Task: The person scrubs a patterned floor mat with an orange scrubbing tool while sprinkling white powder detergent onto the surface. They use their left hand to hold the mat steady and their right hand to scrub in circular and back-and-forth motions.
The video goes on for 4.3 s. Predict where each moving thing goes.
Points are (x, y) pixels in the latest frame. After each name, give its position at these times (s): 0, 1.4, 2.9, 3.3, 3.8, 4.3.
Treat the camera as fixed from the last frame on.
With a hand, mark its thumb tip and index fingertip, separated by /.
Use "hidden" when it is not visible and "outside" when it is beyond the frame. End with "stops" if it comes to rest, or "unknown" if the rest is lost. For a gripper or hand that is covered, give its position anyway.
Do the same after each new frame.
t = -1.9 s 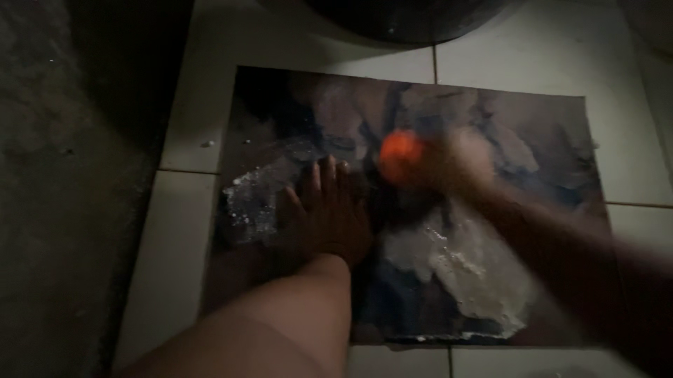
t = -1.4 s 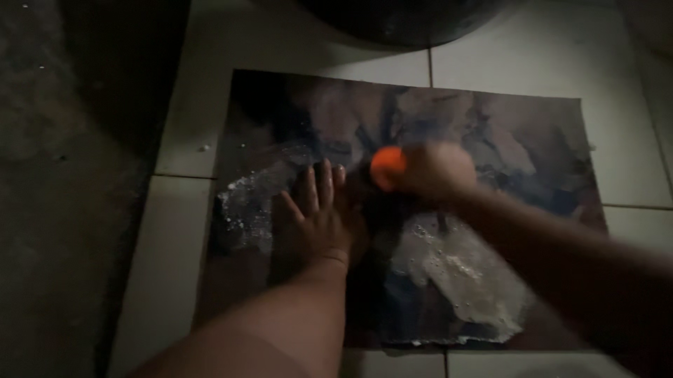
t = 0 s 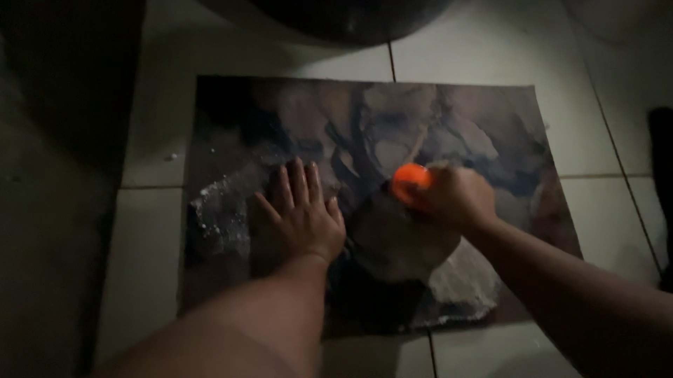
orange scrub brush: (416, 187) (592, 251) (511, 263) (562, 231) (540, 220) (570, 213)
left hand: (333, 200)/(311, 163) (447, 246)/(428, 201) (439, 243)/(431, 203) (468, 262)/(445, 210) (471, 264)/(447, 214) (473, 268)/(450, 216)
right hand: (406, 185)/(432, 184) (587, 238)/(603, 272) (514, 266)/(527, 275) (552, 218)/(570, 242) (534, 217)/(548, 235) (566, 209)/(578, 221)

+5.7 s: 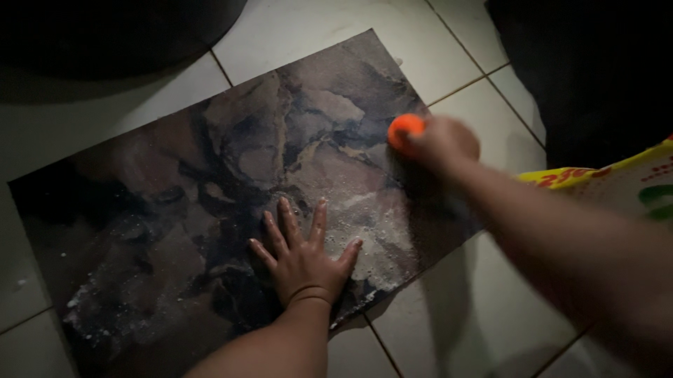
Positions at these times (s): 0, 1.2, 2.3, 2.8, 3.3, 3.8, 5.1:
orange scrub brush: (409, 136) (394, 189) (390, 230) (453, 170) (401, 197) (386, 201) (443, 163)
right hand: (402, 137)/(418, 138) (387, 192)/(407, 196) (383, 230)/(406, 241) (443, 164)/(461, 177) (400, 193)/(422, 198) (382, 204)/(405, 213) (431, 155)/(449, 176)

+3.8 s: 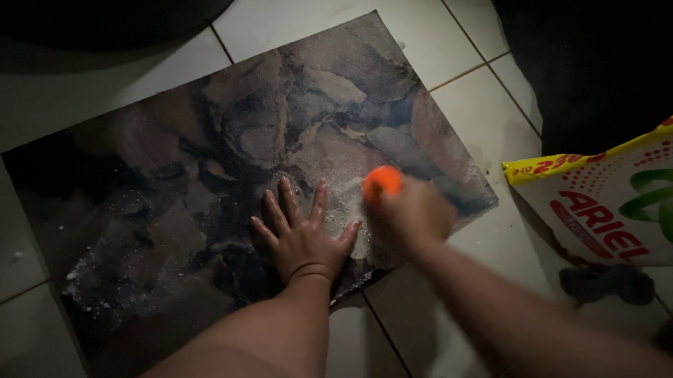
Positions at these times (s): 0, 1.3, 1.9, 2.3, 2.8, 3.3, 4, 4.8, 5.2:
orange scrub brush: (386, 187) (441, 151) (389, 124) (372, 103) (352, 121) (315, 123) (272, 67) (339, 40) (343, 181)
left hand: (354, 223)/(321, 179) (352, 221)/(317, 180) (350, 224)/(316, 179) (350, 225)/(291, 180) (341, 224)/(287, 180) (332, 227)/(284, 184) (345, 217)/(280, 177) (340, 223)/(286, 174) (342, 210)/(279, 165)
right hand: (382, 189)/(403, 199) (431, 143)/(447, 164) (381, 125)/(397, 132) (367, 106)/(381, 111) (345, 129)/(365, 129) (310, 133)/(336, 128) (257, 77)/(293, 78) (324, 45)/(347, 52) (339, 188)/(358, 179)

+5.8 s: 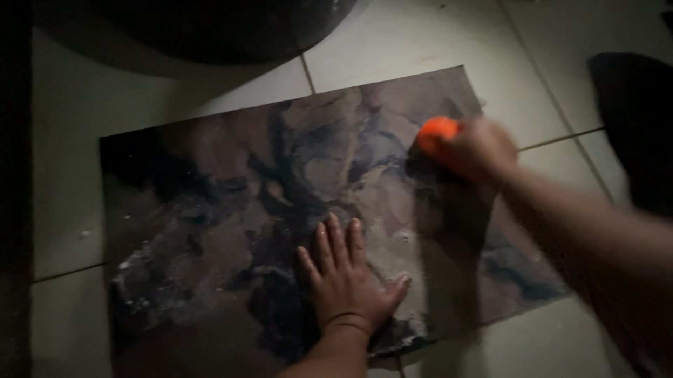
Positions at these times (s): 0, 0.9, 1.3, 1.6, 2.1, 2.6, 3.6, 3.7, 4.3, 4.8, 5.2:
orange scrub brush: (443, 141) (467, 133) (437, 243) (443, 184) (405, 163) (414, 149) (399, 242) (392, 229) (284, 202) (309, 261) (260, 171)
left hand: (405, 276)/(349, 216) (403, 276)/(348, 216) (400, 271)/(350, 213) (403, 274)/(350, 214) (393, 273)/(343, 212) (369, 262)/(337, 216) (335, 269)/(313, 222) (298, 257)/(275, 219) (259, 250)/(235, 217) stops
right hand: (434, 141)/(452, 145) (460, 133)/(474, 139) (436, 249)/(456, 246) (440, 196)/(457, 194) (397, 170)/(425, 175) (402, 160)/(428, 154) (380, 247)/(410, 241) (371, 235)/(400, 227) (275, 209)/(309, 204) (301, 265)/(329, 257) (257, 180)/(283, 172)

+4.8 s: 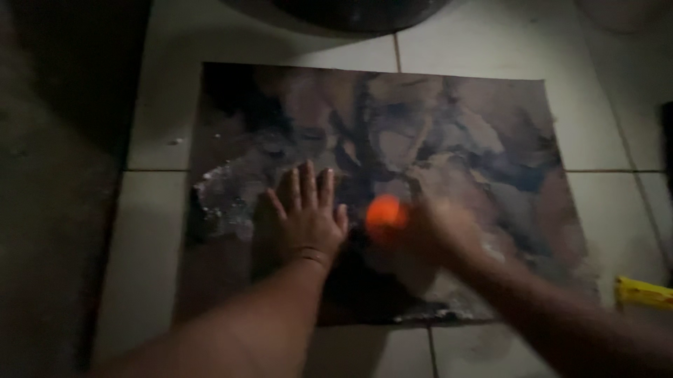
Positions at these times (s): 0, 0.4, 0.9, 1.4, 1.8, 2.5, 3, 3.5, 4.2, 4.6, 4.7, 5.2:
orange scrub brush: (390, 220) (362, 129) (381, 257) (393, 221) (421, 250) (375, 308) (387, 224) (405, 166) (399, 288) (354, 80) (350, 81) (350, 158)
left hand: (341, 203)/(326, 165) (344, 204)/(328, 168) (335, 208)/(328, 168) (339, 207)/(329, 167) (343, 206)/(333, 168) (343, 207)/(339, 171) (343, 206)/(338, 170) (334, 205)/(340, 170) (342, 206)/(331, 169) (348, 205)/(318, 164) (347, 204)/(317, 164) (346, 206)/(320, 173)
right hand: (384, 221)/(407, 222) (358, 136)/(380, 136) (375, 264)/(390, 247) (384, 230)/(411, 227) (405, 252)/(428, 253) (368, 317)/(387, 313) (380, 230)/(401, 229) (401, 184)/(418, 181) (391, 291)/(414, 287) (345, 83)/(373, 93) (339, 77)/(366, 82) (349, 170)/(365, 165)

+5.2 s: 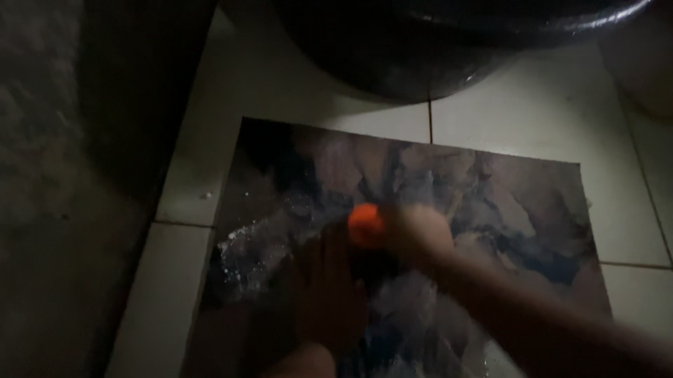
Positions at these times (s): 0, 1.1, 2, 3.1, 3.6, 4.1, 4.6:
orange scrub brush: (370, 226) (375, 233) (391, 328) (466, 191) (469, 356) (458, 189) (465, 354)
left hand: (363, 279)/(338, 238) (357, 273)/(340, 231) (355, 269)/(341, 229) (403, 268)/(403, 223) (421, 263)/(418, 223) stops
right hand: (369, 239)/(384, 234) (367, 233)/(393, 238) (389, 346)/(408, 340) (456, 192)/(483, 203) (464, 355)/(491, 361) (447, 186)/(473, 205) (457, 362)/(480, 362)

